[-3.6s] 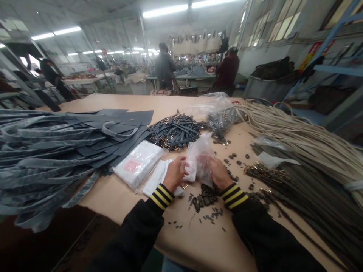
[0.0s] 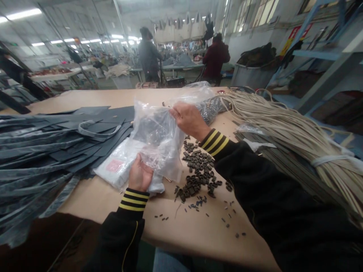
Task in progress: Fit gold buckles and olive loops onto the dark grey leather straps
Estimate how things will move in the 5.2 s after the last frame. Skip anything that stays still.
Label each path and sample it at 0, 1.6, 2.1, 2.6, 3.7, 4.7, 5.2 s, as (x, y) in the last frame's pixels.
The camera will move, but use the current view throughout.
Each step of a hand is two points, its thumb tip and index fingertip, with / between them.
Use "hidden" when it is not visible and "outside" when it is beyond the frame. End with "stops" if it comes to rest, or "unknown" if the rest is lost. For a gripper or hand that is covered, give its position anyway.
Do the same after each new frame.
large clear plastic bag: (158, 138) (170, 141) (190, 137) hidden (196, 152) (214, 161) (248, 137)
clear bag with white paper inside: (250, 130) (250, 130) (250, 124) (265, 103) (254, 174) (302, 119) (285, 120)
left hand: (141, 154)/(148, 149) (194, 150)/(182, 135) (207, 143)/(202, 134) unknown
right hand: (169, 115)/(172, 122) (200, 147)/(204, 153) (261, 122)/(262, 119) (286, 87)/(280, 91) (278, 181)/(283, 155) (264, 142)/(269, 121) (271, 125)/(268, 123)

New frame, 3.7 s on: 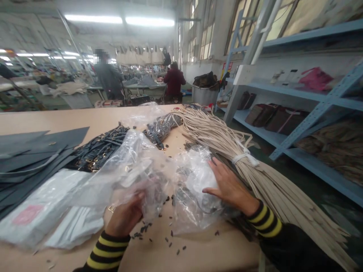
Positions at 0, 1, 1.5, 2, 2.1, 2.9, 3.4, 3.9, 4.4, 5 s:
large clear plastic bag: (130, 178) (156, 181) (181, 153) (185, 168) stops
clear bag with white paper inside: (196, 185) (215, 135) (205, 136) stops
white tissue wrapping sheet: hidden hidden (130, 178) (130, 178) (130, 178) (153, 157) (159, 151) (157, 152) (152, 155) (152, 155)
left hand: (146, 191)/(150, 180) (145, 190)/(142, 185) (119, 188)/(118, 178) unknown
right hand: (206, 189)/(206, 165) (191, 157)/(191, 139) (191, 143)/(190, 141) (176, 149)/(175, 144) (156, 159)/(155, 154) (162, 152)/(163, 155) (168, 146)/(172, 151) (165, 146)/(169, 151) (160, 149)/(164, 154) (159, 147)/(163, 153)

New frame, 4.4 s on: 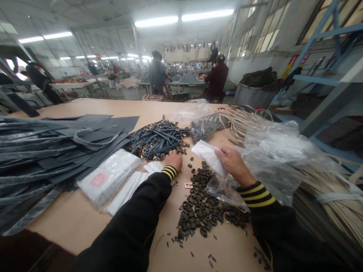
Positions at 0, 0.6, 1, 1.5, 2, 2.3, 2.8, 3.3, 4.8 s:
white tissue wrapping sheet: (209, 156) (208, 154) (204, 150) (194, 154) (184, 146) (188, 157) (210, 152) stops
white tissue wrapping sheet: (153, 168) (153, 168) (153, 168) (153, 168) (154, 179) (159, 178) (165, 192) (168, 188) (153, 183)
left hand: (182, 158)/(181, 156) (173, 153)/(175, 147) (167, 148)/(169, 143) (179, 163)/(179, 156) (160, 181)/(165, 180) (159, 180)/(166, 178) (160, 191)/(163, 191) (169, 185)/(171, 186) (158, 173)/(171, 171)
right hand: (215, 149)/(217, 157) (213, 147)/(216, 155) (209, 140)/(210, 147) (200, 131)/(205, 140) (213, 107)/(211, 117) (209, 131)/(208, 133) (199, 158)/(198, 152) (176, 180)/(177, 187) (167, 162)/(170, 165)

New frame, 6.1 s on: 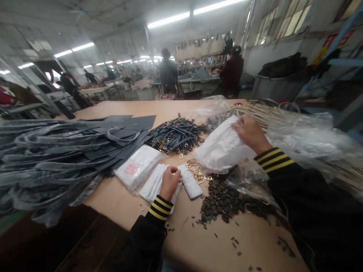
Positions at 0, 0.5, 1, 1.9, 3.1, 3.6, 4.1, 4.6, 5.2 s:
white tissue wrapping sheet: (191, 181) (185, 170) (197, 173) (192, 176) (201, 167) (206, 161) (224, 153) (228, 149) (228, 149)
white tissue wrapping sheet: hidden hidden hidden hidden hidden hidden (171, 180) (178, 192) (184, 192)
right hand: (232, 126)/(234, 125) (188, 177)/(186, 175) (198, 167)/(197, 176) (189, 172)/(189, 173) (203, 148)/(204, 149) (217, 138)/(216, 140) (254, 127)/(258, 126) (190, 180)/(188, 186) (186, 183)/(184, 181)

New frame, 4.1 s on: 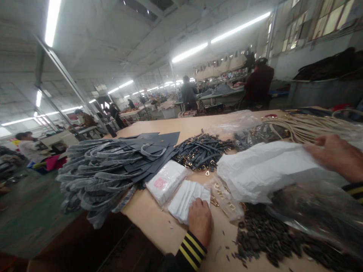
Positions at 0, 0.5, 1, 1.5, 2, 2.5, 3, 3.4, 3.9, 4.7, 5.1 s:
white tissue wrapping sheet: (200, 196) (209, 212) (215, 213) (220, 209) (219, 203) (220, 199) (228, 190) (244, 178) (247, 176) stops
white tissue wrapping sheet: hidden hidden hidden hidden hidden hidden hidden (193, 191) (207, 203) (221, 211) (214, 216)
left hand: (208, 216)/(209, 208) (206, 202)/(206, 202) (209, 202)/(208, 204) (210, 200)/(208, 198) (212, 197)/(213, 195) (213, 181)/(211, 182) (203, 196)/(205, 194) (197, 199)/(198, 196) (207, 194)/(206, 200) (216, 199)/(212, 201) (208, 196)/(203, 200)
right hand: (299, 143)/(305, 142) (222, 200)/(220, 207) (216, 202)/(214, 200) (217, 200)/(217, 202) unknown

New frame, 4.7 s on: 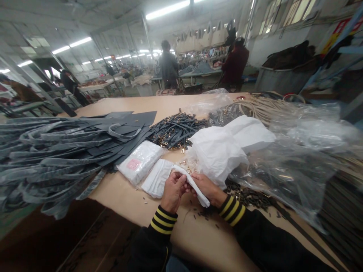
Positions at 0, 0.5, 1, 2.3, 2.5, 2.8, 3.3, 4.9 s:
white tissue wrapping sheet: (192, 185) (185, 190) (192, 155) (223, 148) (231, 145) stops
white tissue wrapping sheet: hidden hidden (165, 170) (174, 181) (174, 183) (182, 176) (193, 158) (217, 157)
white tissue wrapping sheet: hidden hidden hidden hidden hidden hidden (162, 171) (174, 178)
left hand: (187, 175)/(184, 177) (180, 173)/(175, 178) (166, 167)/(165, 165) (171, 181)/(172, 180) (170, 178)/(171, 180) (182, 166)/(181, 169) (164, 177)/(162, 174) (172, 173)/(172, 166)
right hand: (185, 177)/(186, 185) (192, 169)/(187, 175) (191, 146)/(193, 152) unknown

